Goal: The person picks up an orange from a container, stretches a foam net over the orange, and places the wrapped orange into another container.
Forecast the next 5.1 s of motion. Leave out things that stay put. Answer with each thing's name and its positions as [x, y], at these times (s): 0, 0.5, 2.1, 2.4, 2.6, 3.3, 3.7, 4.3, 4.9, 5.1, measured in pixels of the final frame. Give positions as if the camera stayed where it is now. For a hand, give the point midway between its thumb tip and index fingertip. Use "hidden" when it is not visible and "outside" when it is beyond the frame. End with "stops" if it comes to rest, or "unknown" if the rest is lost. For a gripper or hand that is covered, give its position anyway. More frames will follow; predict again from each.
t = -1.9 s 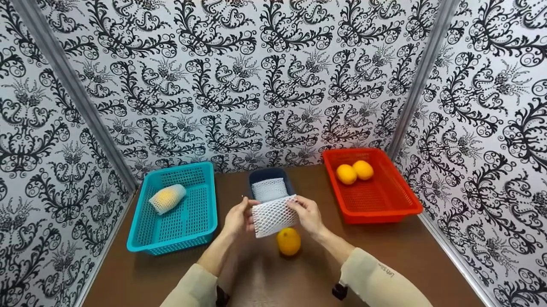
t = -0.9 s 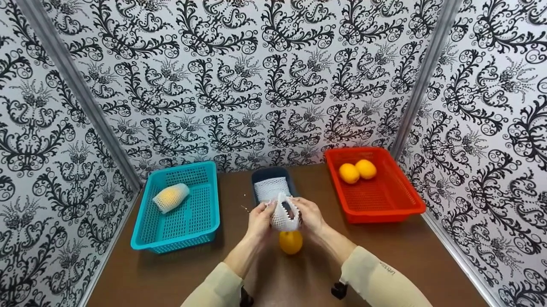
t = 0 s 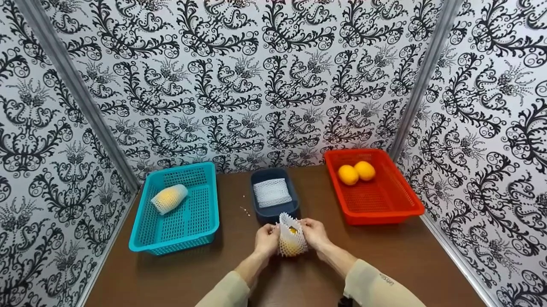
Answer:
white foam net sleeve: [291, 236] [290, 237] [285, 225] [281, 224] [279, 214] [286, 211] [287, 209] [284, 208] [274, 213] [258, 206]
orange: [291, 243] [290, 244] [285, 225] [281, 225] [280, 218] [287, 211] [287, 209] [286, 208] [274, 214] [258, 208]
right hand: [298, 228] [301, 233] [297, 218] [296, 214] [285, 220] [292, 213] [293, 211] [290, 210] [278, 218] [271, 222]

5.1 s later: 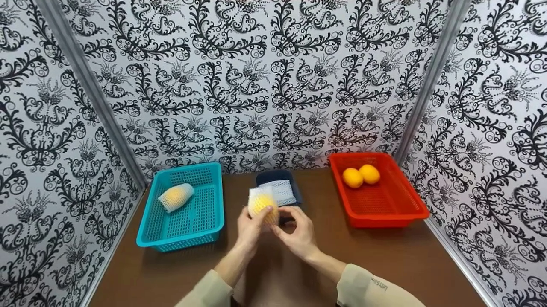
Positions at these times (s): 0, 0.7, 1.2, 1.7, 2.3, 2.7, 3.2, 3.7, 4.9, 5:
white foam net sleeve: [262, 205] [212, 189] [193, 199] [193, 205] [193, 204] [195, 203] [191, 206] [186, 209] stops
orange: [262, 207] [209, 190] [190, 200] [190, 206] [190, 205] [192, 204] [189, 207] stops
left hand: [267, 207] [212, 193] [191, 204] [190, 209] [188, 207] [193, 203] [216, 198] [243, 202] [335, 217] [340, 218]
right hand: [275, 221] [230, 229] [219, 232] [218, 232] [221, 234] [229, 225] [264, 196] [303, 187] [366, 186] [367, 186]

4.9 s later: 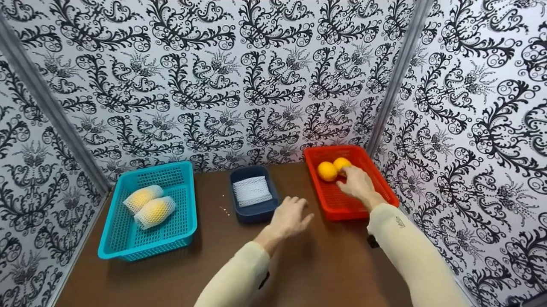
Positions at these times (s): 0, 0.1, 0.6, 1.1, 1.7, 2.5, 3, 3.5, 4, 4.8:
orange: [343, 165] [343, 165] [343, 165] [343, 165] [341, 163] [338, 166] [338, 159] [316, 170] [286, 208] [270, 235]
left hand: [311, 213] [316, 213] [334, 211] [337, 213] [337, 214] [337, 213] [330, 216] [303, 202] [285, 215] [271, 240]
right hand: [340, 179] [341, 180] [348, 177] [347, 168] [343, 166] [342, 171] [339, 162] [315, 173] [285, 210] [270, 238]

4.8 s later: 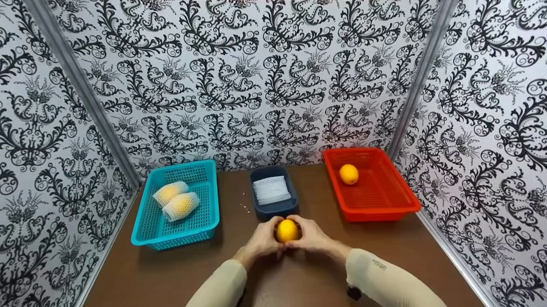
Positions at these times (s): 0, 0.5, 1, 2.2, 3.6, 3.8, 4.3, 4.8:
left hand: [288, 236] [290, 238] [286, 235] [270, 196] [267, 181] [267, 178] [264, 179] [266, 183]

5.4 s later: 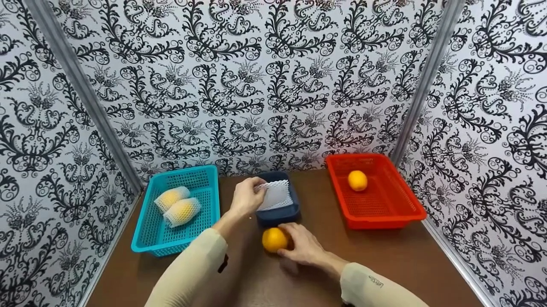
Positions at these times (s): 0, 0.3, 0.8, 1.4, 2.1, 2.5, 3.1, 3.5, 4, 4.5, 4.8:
white foam net sleeve: [274, 194] [274, 196] [274, 203] [277, 212] [274, 217] [275, 217] [277, 224] [277, 231] [277, 234] [279, 231] [280, 227]
left hand: [268, 189] [268, 189] [269, 195] [269, 203] unknown
right hand: [281, 240] [289, 215] [291, 202] [289, 206] [286, 206] [283, 207] [286, 217] [287, 227] [289, 233] [291, 229] [294, 223]

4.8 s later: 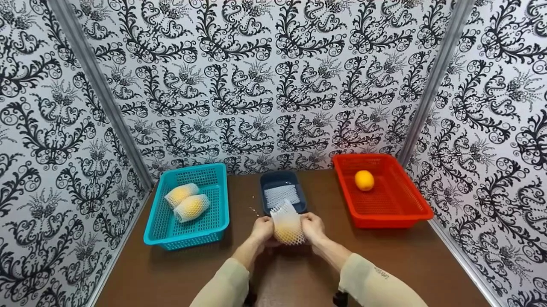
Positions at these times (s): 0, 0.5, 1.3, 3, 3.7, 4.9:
orange: [288, 231] [287, 227] [286, 222] [285, 221] [287, 212] [278, 213]
white foam net sleeve: [287, 223] [285, 221] [285, 216] [286, 218] [287, 209] [279, 210]
right hand: [301, 220] [300, 215] [301, 213] [289, 219] [295, 213] [284, 221]

